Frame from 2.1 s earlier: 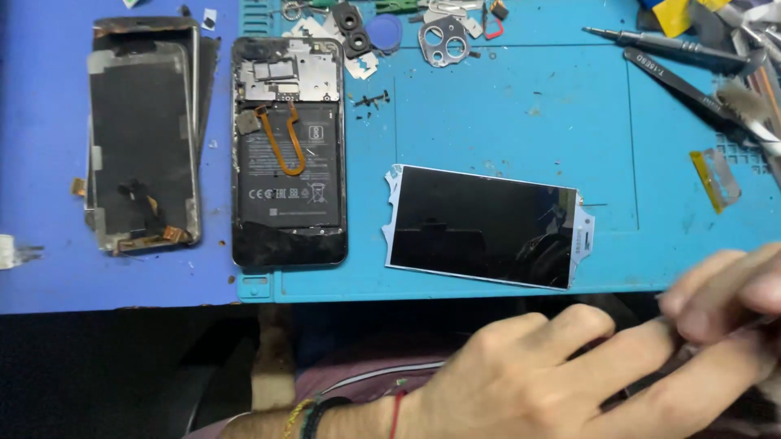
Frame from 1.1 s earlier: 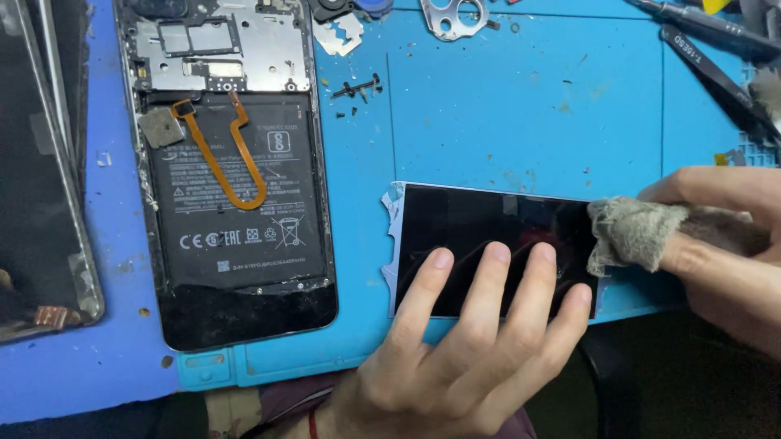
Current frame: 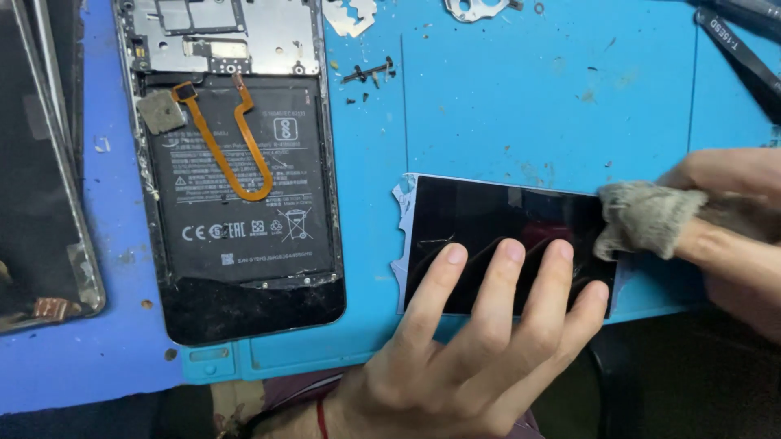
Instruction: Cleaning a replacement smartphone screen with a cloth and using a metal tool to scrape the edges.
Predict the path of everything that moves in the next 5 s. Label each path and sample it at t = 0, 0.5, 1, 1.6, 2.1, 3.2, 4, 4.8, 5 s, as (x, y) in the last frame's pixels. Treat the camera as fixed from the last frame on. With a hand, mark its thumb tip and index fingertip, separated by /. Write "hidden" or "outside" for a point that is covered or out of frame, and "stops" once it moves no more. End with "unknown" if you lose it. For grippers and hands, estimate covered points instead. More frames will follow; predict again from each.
grey cleaning cloth: (647, 218) (612, 219) (638, 227) (633, 221) (611, 216) (563, 207) (567, 198) (495, 188) (535, 197)
left hand: (582, 319)/(607, 286) (588, 318)/(601, 282) (583, 319)/(599, 284) (582, 330)/(599, 288) (573, 326)/(601, 288) (566, 322)/(581, 270) (550, 334)/(568, 280) (539, 315)/(559, 259) (533, 311)/(549, 258)
right hand: (642, 222)/(645, 246) (599, 221)/(623, 262) (614, 225)/(619, 253) (601, 222)/(619, 244) (596, 218)/(626, 246) (553, 211)/(580, 247) (534, 196)/(575, 234) (499, 207)/(535, 227) (512, 207)/(547, 237)

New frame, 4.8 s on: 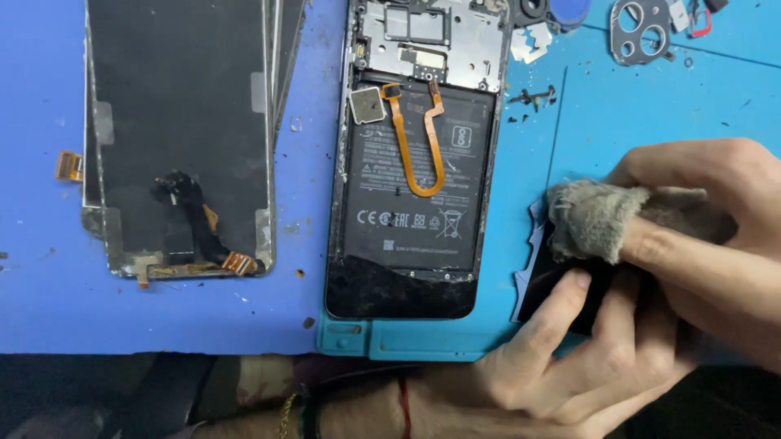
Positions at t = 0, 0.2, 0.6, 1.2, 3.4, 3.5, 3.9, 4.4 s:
grey cleaning cloth: (594, 219) (636, 234) (580, 216) (616, 221) hidden (745, 296) (573, 281) (567, 245)
left hand: (663, 348)/(692, 299) (664, 343)/(681, 296) (658, 352)/(685, 302) (656, 356)/(679, 302) (702, 363)/(721, 350) (702, 401)/(711, 370) (659, 432)/(670, 401) outside/(635, 407)
right hand: (603, 238)/(626, 262) (616, 240)/(638, 273) (589, 230)/(607, 254) (606, 226)/(616, 253) unknown

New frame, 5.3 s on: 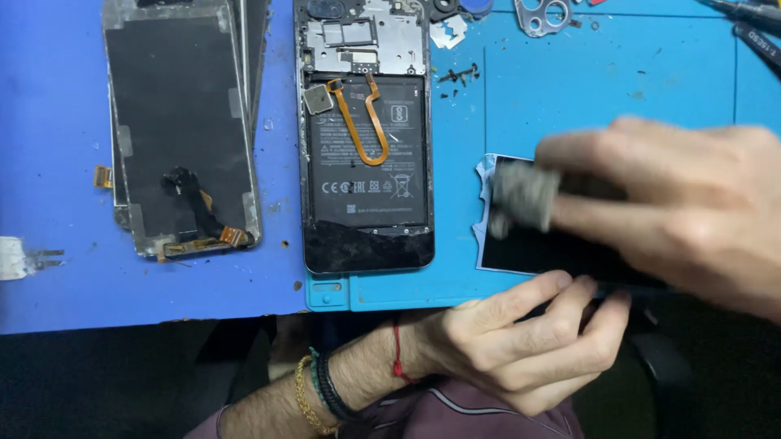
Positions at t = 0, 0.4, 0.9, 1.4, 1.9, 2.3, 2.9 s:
grey cleaning cloth: (524, 196) (552, 218) (607, 196) (641, 195) (662, 206) (635, 275) (647, 279)
left hand: (592, 352)/(613, 310) (597, 347)/(614, 308) (579, 362)/(577, 341) (606, 334)/(585, 324) (624, 322)/(599, 326) (622, 319)/(601, 319) (627, 329)/(605, 313)
right hand: (584, 200)/(517, 189) (616, 221)/(538, 201) (675, 207)/(601, 186) (716, 216)/(657, 199) (733, 243)/(673, 198) (700, 301)/(632, 236) (711, 301)/(638, 259)

